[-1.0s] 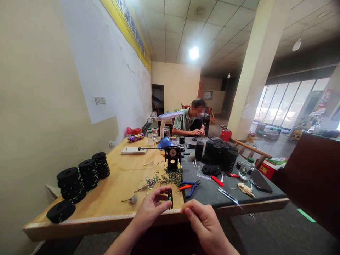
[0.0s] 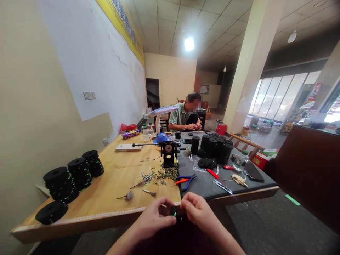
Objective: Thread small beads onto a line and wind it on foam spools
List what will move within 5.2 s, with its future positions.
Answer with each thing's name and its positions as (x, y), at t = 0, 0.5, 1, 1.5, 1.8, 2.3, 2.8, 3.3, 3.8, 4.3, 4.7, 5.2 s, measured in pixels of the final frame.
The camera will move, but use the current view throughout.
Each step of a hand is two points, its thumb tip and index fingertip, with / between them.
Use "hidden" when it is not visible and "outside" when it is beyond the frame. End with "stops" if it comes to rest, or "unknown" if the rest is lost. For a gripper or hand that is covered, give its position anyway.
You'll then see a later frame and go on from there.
black foam spool: (175, 212) (168, 199) (168, 196) (175, 222) (173, 211) (173, 211) (174, 210) (172, 229) (173, 230) (175, 218) (177, 223) (176, 228)
left hand: (176, 220)/(174, 208) (171, 202)/(167, 194) (167, 195)/(166, 193) (173, 237)/(178, 220) (176, 214)/(172, 206) (170, 206)/(172, 205) (170, 209)/(176, 199) (174, 225)/(176, 224) (176, 224)/(175, 234) (180, 223)/(178, 220) (181, 222)/(178, 221) (177, 221)/(176, 224)
right hand: (181, 199)/(184, 208) (183, 216)/(178, 219) (182, 219)/(179, 226) (180, 206)/(181, 215) (175, 220)/(178, 227) (178, 217)/(180, 227) (180, 213)/(183, 223) (180, 224)/(182, 230) (179, 230)/(177, 226) (180, 225)/(180, 224) (182, 226)/(179, 227) (184, 223)/(184, 230)

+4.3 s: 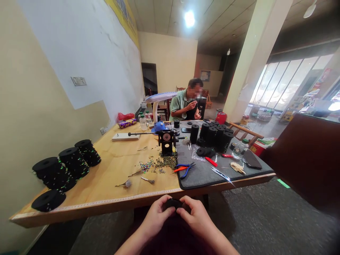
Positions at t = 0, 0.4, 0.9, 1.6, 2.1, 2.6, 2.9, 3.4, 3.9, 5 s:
black foam spool: (174, 205) (175, 209) (174, 213) (174, 208) (177, 207) (176, 211) (177, 212) (177, 211) (178, 214) (176, 215)
left hand: (178, 209)/(176, 206) (180, 208)/(177, 207) (175, 207)/(175, 210) (172, 202)/(173, 196) (179, 210)/(179, 202) (178, 209)/(178, 200) (179, 209)/(177, 203) (180, 208)/(179, 204) (179, 214)/(179, 203) (178, 214)/(178, 211)
right hand: (178, 211)/(178, 210) (181, 211)/(178, 212) (183, 209)/(183, 215) (183, 200)/(183, 207) (182, 200)/(180, 204) (182, 200)/(181, 205) (182, 200)/(182, 206) (182, 207)/(180, 210) (181, 204)/(181, 210) (181, 207)/(178, 212)

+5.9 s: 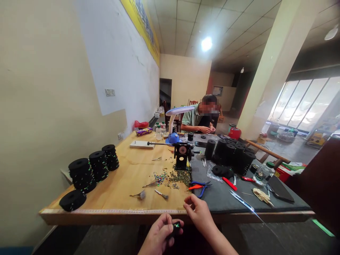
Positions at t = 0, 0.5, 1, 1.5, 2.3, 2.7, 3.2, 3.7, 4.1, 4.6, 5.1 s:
black foam spool: (175, 229) (165, 230) (155, 231) (151, 228) (161, 229) (161, 230) (161, 231) (161, 231) (159, 234) (164, 229) (165, 229)
right hand: (185, 203)/(185, 204) (171, 187)/(169, 187) (164, 184)/(162, 183) (164, 183)/(163, 185) (165, 225)/(166, 231) (165, 227)/(166, 232) (166, 227)/(166, 233) (166, 228)/(166, 234) (166, 228)/(165, 233) (172, 226)/(170, 221) (171, 225)/(172, 233)

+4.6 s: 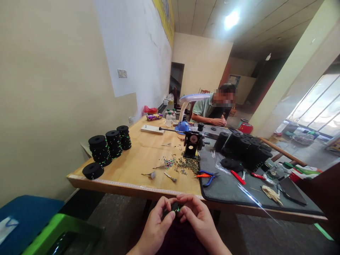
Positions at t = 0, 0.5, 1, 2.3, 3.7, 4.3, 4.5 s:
black foam spool: (175, 210) (176, 210) (176, 212) (175, 211) (177, 230) (180, 237) (181, 237)
left hand: (174, 211)/(169, 214) (176, 213)/(170, 216) (177, 213)/(171, 215) (178, 216)/(173, 213) (182, 238)/(178, 234) (184, 247)/(181, 240) (184, 247)/(181, 240)
right hand: (183, 208)/(180, 203) (182, 207)/(183, 214) (180, 207)/(181, 213) (184, 203)/(184, 207) (188, 234)/(187, 237) (190, 242)/(190, 244) (191, 241)/(191, 244)

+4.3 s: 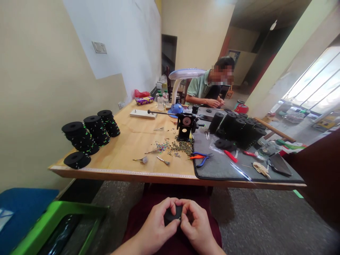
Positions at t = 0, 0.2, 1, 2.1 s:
right hand: (183, 217)/(183, 219) (183, 216)/(184, 219) (182, 213)/(183, 219) (185, 210)/(186, 215)

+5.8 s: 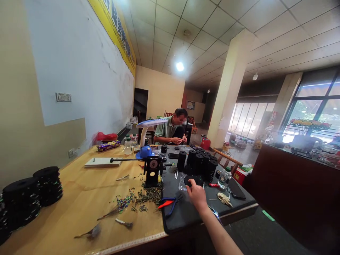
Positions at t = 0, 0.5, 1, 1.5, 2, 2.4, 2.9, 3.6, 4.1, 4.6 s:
black foam spool: (189, 181) (181, 209) outside outside outside outside outside outside outside outside
right hand: (188, 186)/(188, 182) (178, 217)/(179, 212) outside outside outside outside outside outside outside outside

